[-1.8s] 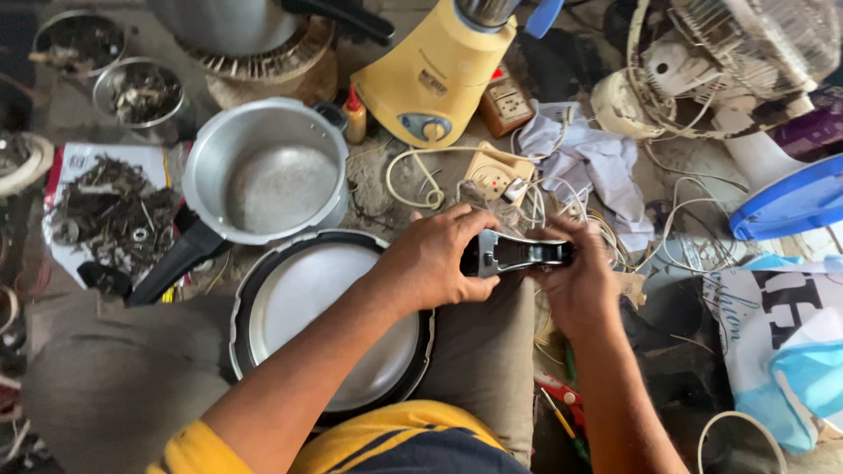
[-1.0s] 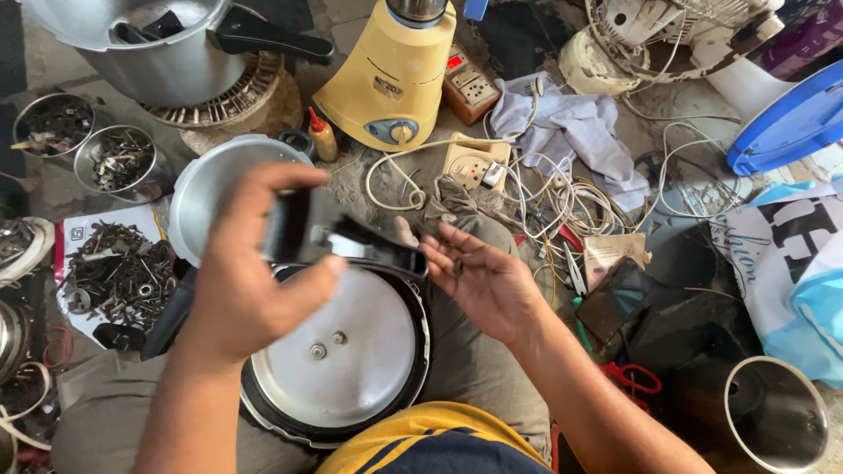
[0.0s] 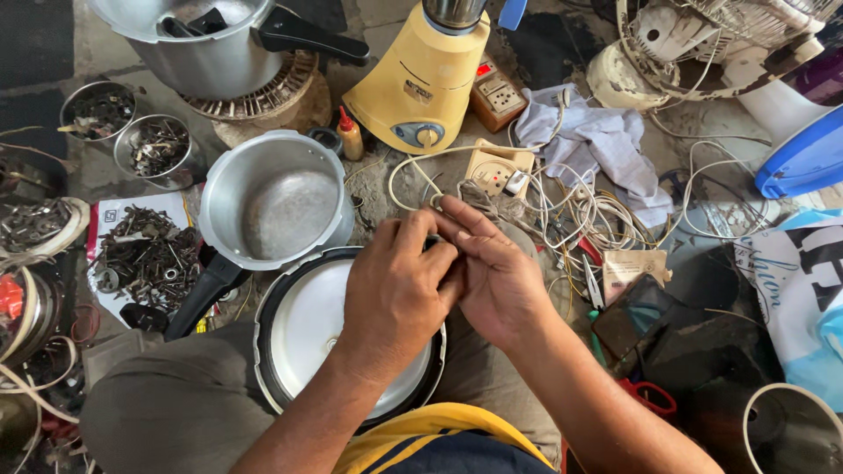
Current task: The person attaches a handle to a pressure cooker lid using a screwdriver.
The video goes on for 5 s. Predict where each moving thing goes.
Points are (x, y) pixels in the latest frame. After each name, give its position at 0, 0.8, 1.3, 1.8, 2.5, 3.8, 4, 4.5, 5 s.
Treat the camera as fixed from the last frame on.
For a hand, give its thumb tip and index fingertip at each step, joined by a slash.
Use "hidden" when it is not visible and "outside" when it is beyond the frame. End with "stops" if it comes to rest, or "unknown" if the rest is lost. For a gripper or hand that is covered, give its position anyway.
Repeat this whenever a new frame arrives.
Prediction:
black plastic lid handle: (432, 245) (332, 291) (255, 313) (443, 259) (469, 213) (489, 243) (482, 247) stops
left hand: (460, 269)/(446, 261) (357, 297)/(339, 289) (284, 298)/(265, 292) (462, 284)/(443, 224) (478, 281)/(410, 228) (404, 281)/(409, 273) (403, 272)/(403, 266) (404, 283)/(415, 257) (409, 286)/(417, 264)
right hand: (467, 236)/(445, 201) (408, 248)/(375, 262) (365, 318)/(355, 302) (488, 214)/(469, 216) (522, 248)/(524, 227) (463, 283)/(466, 265) stops

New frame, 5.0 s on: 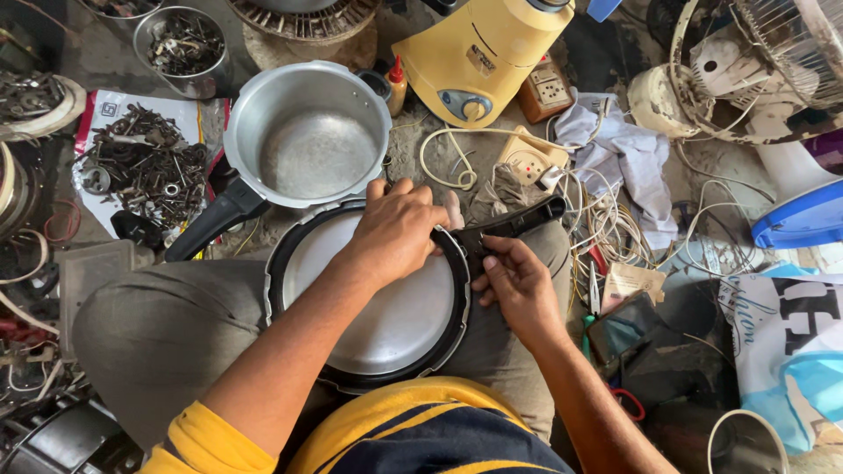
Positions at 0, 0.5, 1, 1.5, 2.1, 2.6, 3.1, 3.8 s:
black plastic lid handle: (507, 226) (506, 223) (510, 225) (508, 223) (515, 220) (521, 211) (478, 196) (494, 202)
pressure cooker lid with black gasket: (367, 295) (366, 294) (372, 294) (370, 296) (372, 292) (375, 298) (385, 313) (393, 327)
left hand: (433, 250)/(447, 230) (433, 252)/(449, 233) (433, 234)/(441, 229) (428, 239)/(445, 232) (437, 231)/(449, 217) (455, 269)/(466, 218) (459, 228)/(438, 213) (470, 240)/(457, 214)
right hand: (487, 260)/(484, 243) (490, 257)/(482, 241) (480, 261)/(486, 240) (478, 260)/(486, 243) (477, 262)/(486, 242) (471, 273)/(483, 240) (470, 238)/(470, 215) (481, 252)/(481, 222)

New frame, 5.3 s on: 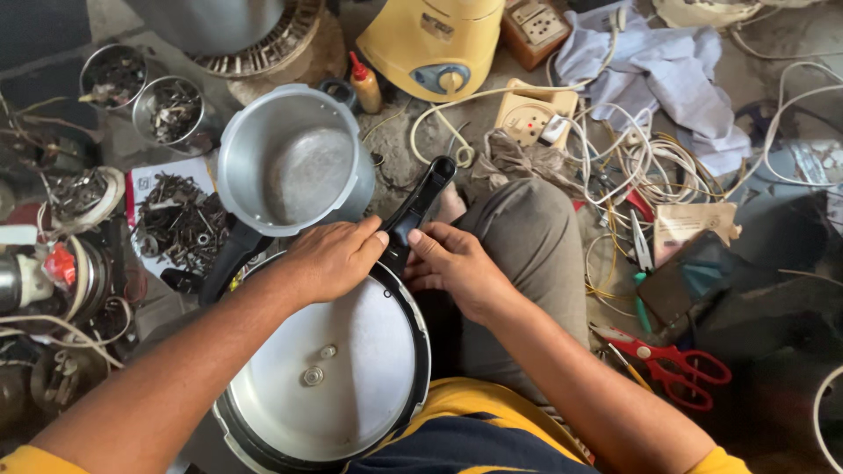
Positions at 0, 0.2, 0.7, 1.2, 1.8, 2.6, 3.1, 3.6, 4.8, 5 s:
black plastic lid handle: (415, 208) (411, 206) (413, 221) (418, 239) (423, 262) (394, 274) (398, 268) (367, 236) (360, 242) (361, 240)
pressure cooker lid with black gasket: (319, 362) (318, 368) (315, 374) (272, 355) (263, 371) (262, 285) (227, 340) (231, 382) (210, 369) (210, 368)
long yellow screwdriver with green handle: hidden hidden hidden hidden hidden hidden (687, 261) (574, 106) (462, 155) (462, 160)
left hand: (381, 236)/(370, 238) (381, 226)/(373, 224) (406, 279)/(373, 254) (401, 289)/(372, 252) (391, 316)/(368, 283) (370, 323)/(348, 269) (369, 319)/(350, 271) (348, 301)/(318, 266) (334, 305)/(313, 271) (335, 306)/(314, 275)
right hand: (415, 231)/(406, 240) (408, 233)/(405, 244) (424, 236)/(419, 243) (613, 334)/(622, 306) (629, 334)/(635, 316) (562, 335)/(560, 305) (700, 238)/(700, 229) (620, 52)/(609, 62) (487, 126)/(476, 123) (485, 128)/(480, 136)

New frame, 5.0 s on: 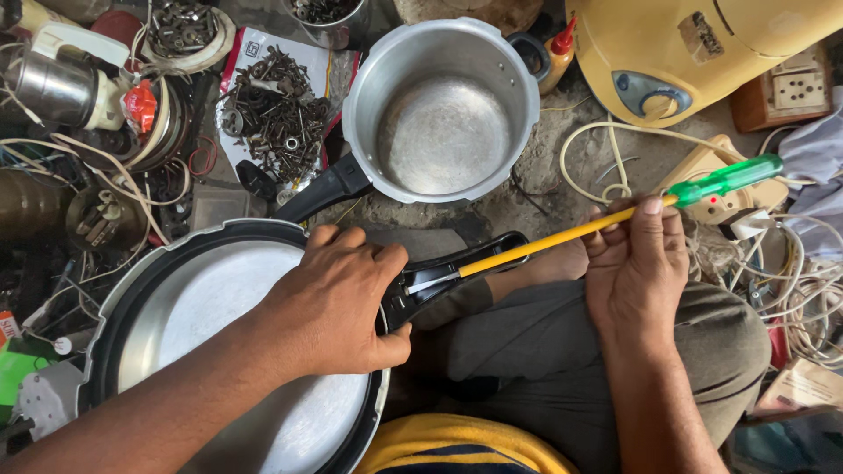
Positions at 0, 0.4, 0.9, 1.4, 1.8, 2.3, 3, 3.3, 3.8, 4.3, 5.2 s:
black plastic lid handle: (454, 270) (454, 272) (453, 272) (453, 272) (453, 270) (452, 275) (442, 261) (439, 260) (438, 263) (438, 261) (439, 269)
long yellow screwdriver with green handle: (603, 222) (599, 221) (608, 221) (624, 215) (612, 220) (606, 227) (593, 193) (592, 187) (594, 184) (598, 180) (607, 173)
left hand: (398, 338)/(383, 282) (400, 338)/(382, 281) (401, 341)/(381, 284) (401, 340)/(382, 281) (401, 339)/(382, 281) (403, 341)/(383, 283) (401, 330)/(368, 273) (400, 331)/(363, 277) (399, 332)/(360, 280) (398, 333)/(360, 274) (392, 342)/(360, 284)
right hand: (657, 205)/(643, 209) (641, 204)/(628, 203) (649, 206)/(639, 194) (656, 207)/(653, 189) (647, 207)/(637, 202) (643, 205)/(632, 212) (619, 175)/(617, 176) (620, 166)/(609, 164) (614, 165)/(601, 169) (608, 172)/(596, 165) (604, 178)/(588, 170)

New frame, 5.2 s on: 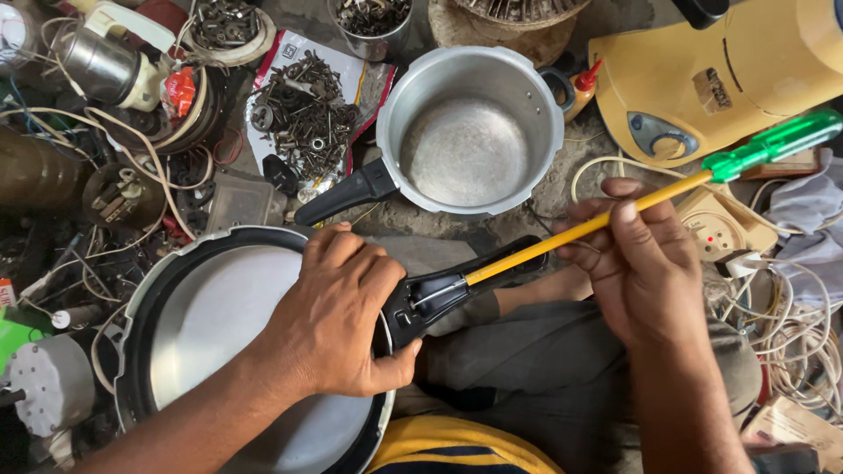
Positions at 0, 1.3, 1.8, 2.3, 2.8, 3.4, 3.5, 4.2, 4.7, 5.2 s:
black plastic lid handle: (465, 280) (463, 282) (462, 266) (453, 264) (459, 266) (468, 262) (468, 263) (471, 270) (470, 269) (476, 277)
long yellow screwdriver with green handle: (632, 208) (642, 216) (609, 214) (575, 212) (580, 217) (598, 208) (603, 210) (610, 207) (610, 211) (614, 216)
left hand: (412, 347)/(386, 287) (407, 349)/(391, 282) (418, 330)/(392, 272) (419, 323)/(402, 258) (418, 330)/(403, 265) (429, 328)/(400, 262) (434, 325)/(406, 263) (433, 329)/(409, 277) (436, 325)/(409, 272) (439, 333)/(412, 280)
right hand: (628, 212)/(614, 203) (629, 222)/(612, 209) (600, 210)/(587, 214) (575, 212)/(565, 220) (590, 214)/(570, 204) (590, 201)/(574, 205) (592, 208)/(573, 203) (606, 209)/(588, 193) (609, 210)/(597, 204) (604, 207)/(599, 216)

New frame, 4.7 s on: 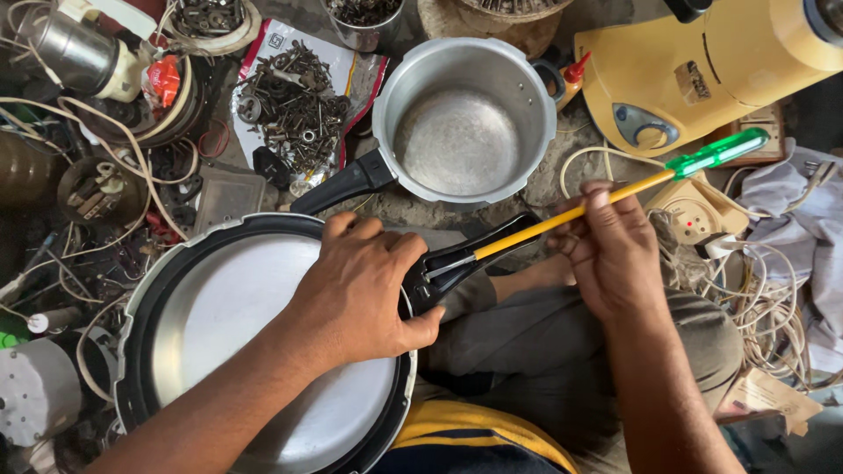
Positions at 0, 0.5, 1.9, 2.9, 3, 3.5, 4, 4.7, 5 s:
pressure cooker lid with black gasket: (265, 352) (266, 354) (273, 338) (268, 337) (267, 336) (271, 336) (279, 334) stops
long yellow screwdriver with green handle: (602, 200) (604, 206) (566, 210) (559, 211) (558, 210) (570, 207) (573, 209) (576, 211) (581, 207)
left hand: (437, 315)/(408, 263) (440, 323)/(411, 271) (426, 302)/(403, 251) (427, 303)/(420, 245) stops
right hand: (602, 200)/(590, 194) (594, 197)/(589, 206) (576, 202)/(564, 201) (573, 197)/(567, 201) (570, 197)/(565, 201) (584, 198)/(574, 192) (592, 198)/(575, 195) (587, 195)/(574, 202) (595, 198)/(575, 193)

